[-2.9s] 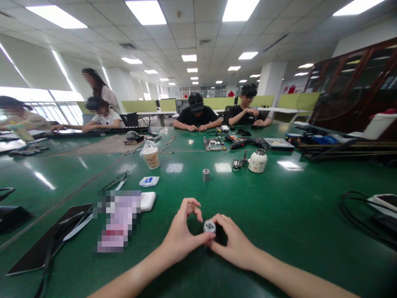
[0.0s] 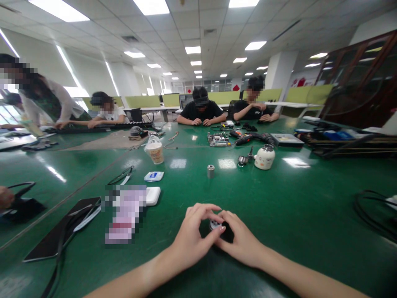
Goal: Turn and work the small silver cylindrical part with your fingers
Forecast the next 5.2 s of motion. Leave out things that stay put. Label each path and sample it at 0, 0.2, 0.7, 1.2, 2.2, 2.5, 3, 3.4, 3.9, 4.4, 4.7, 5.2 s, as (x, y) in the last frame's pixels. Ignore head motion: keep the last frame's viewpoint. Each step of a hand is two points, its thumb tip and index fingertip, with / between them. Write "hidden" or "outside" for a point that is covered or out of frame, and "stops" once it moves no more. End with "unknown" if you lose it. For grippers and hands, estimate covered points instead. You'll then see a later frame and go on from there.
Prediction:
left hand: (220, 227)/(221, 212) (221, 224)/(223, 212) (214, 219)/(214, 203) (218, 222)/(218, 206) (196, 206)/(195, 211) (203, 219)/(203, 227) (211, 220)/(213, 225) (215, 222)/(219, 219) (222, 226)/(220, 215) (202, 211)/(199, 203) (199, 211)/(199, 201) (223, 227)/(220, 220)

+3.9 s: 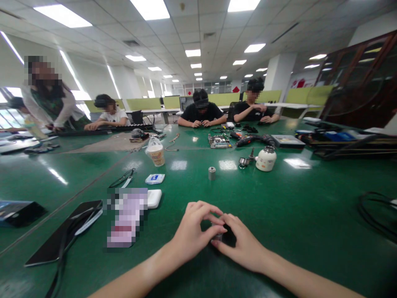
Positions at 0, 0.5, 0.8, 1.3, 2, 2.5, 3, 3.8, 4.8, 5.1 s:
left hand: (224, 229)/(222, 218) (204, 214)/(200, 206) (201, 214)/(201, 204) (226, 230)/(222, 223) (221, 229)/(222, 209) (221, 230)/(222, 205) (218, 229)/(224, 208) (224, 231)/(225, 211) (217, 230)/(221, 217) (220, 232)/(218, 217)

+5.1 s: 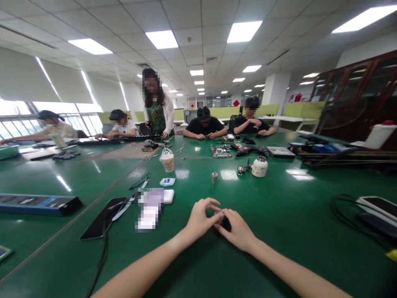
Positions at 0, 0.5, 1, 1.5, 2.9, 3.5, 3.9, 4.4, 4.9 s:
small silver cylindrical part: (220, 219) (222, 238) (222, 235) (221, 234) (220, 236) (225, 243) (222, 236) (221, 236) (224, 240)
left hand: (221, 216)/(219, 205) (223, 230)/(220, 221) (199, 214)/(196, 206) (218, 227)/(217, 220) (229, 247)/(228, 234) (236, 255)/(233, 246) (228, 248)/(229, 234) stops
right hand: (218, 225)/(217, 219) (218, 240)/(220, 232) (217, 244)/(222, 238) (216, 244)/(217, 232) (230, 232)/(222, 216) (228, 233)/(228, 234) (243, 228)/(243, 224) (232, 227)/(229, 221) (227, 236)/(223, 233)

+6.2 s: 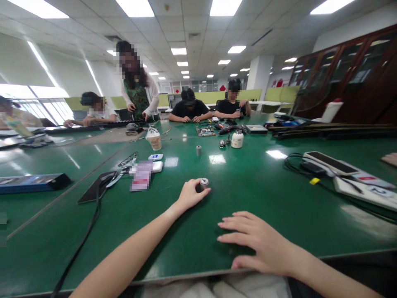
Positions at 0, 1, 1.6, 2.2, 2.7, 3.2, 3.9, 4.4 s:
left hand: (210, 190)/(208, 183) (209, 190)/(207, 187) (209, 190)/(206, 188) (204, 183)/(203, 170) (204, 180)/(200, 172) (194, 182)/(192, 177) (203, 183)/(204, 179) (212, 195)/(207, 177)
right hand: (232, 267)/(217, 240) (207, 180)/(205, 183) (207, 181)/(199, 180) (207, 194)/(201, 174) (201, 197)/(201, 186) (200, 198)/(202, 188) (201, 200)/(202, 185) (207, 183)/(206, 168)

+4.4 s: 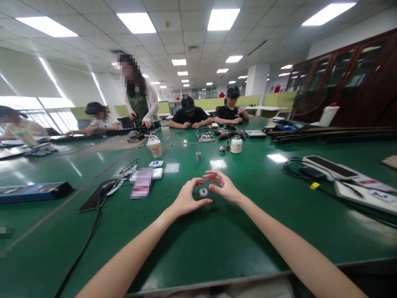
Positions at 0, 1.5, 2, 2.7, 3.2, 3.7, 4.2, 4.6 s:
left hand: (210, 201)/(206, 183) (209, 203)/(208, 195) (210, 203)/(208, 195) (212, 204)/(209, 197) (212, 205)/(210, 197) (212, 205)/(210, 196) (211, 202)/(210, 190) (213, 204)/(211, 194)
right hand: (206, 189)/(204, 174) (214, 182)/(214, 179) (204, 191)/(202, 190) (205, 192)/(204, 185) (205, 193)/(205, 183) (216, 179)/(218, 175) (220, 184)/(219, 182) (207, 189)/(205, 183)

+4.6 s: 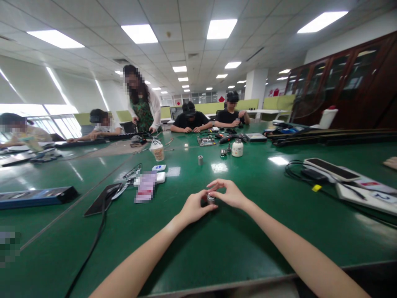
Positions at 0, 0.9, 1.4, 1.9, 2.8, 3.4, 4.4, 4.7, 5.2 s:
right hand: (210, 192)/(209, 186) (206, 196)/(210, 193) (208, 194)/(209, 190) (209, 196)/(209, 189) (210, 196)/(208, 190) (224, 186)/(222, 183) (211, 196)/(208, 192) (206, 196)/(209, 188) (211, 196)/(207, 189)

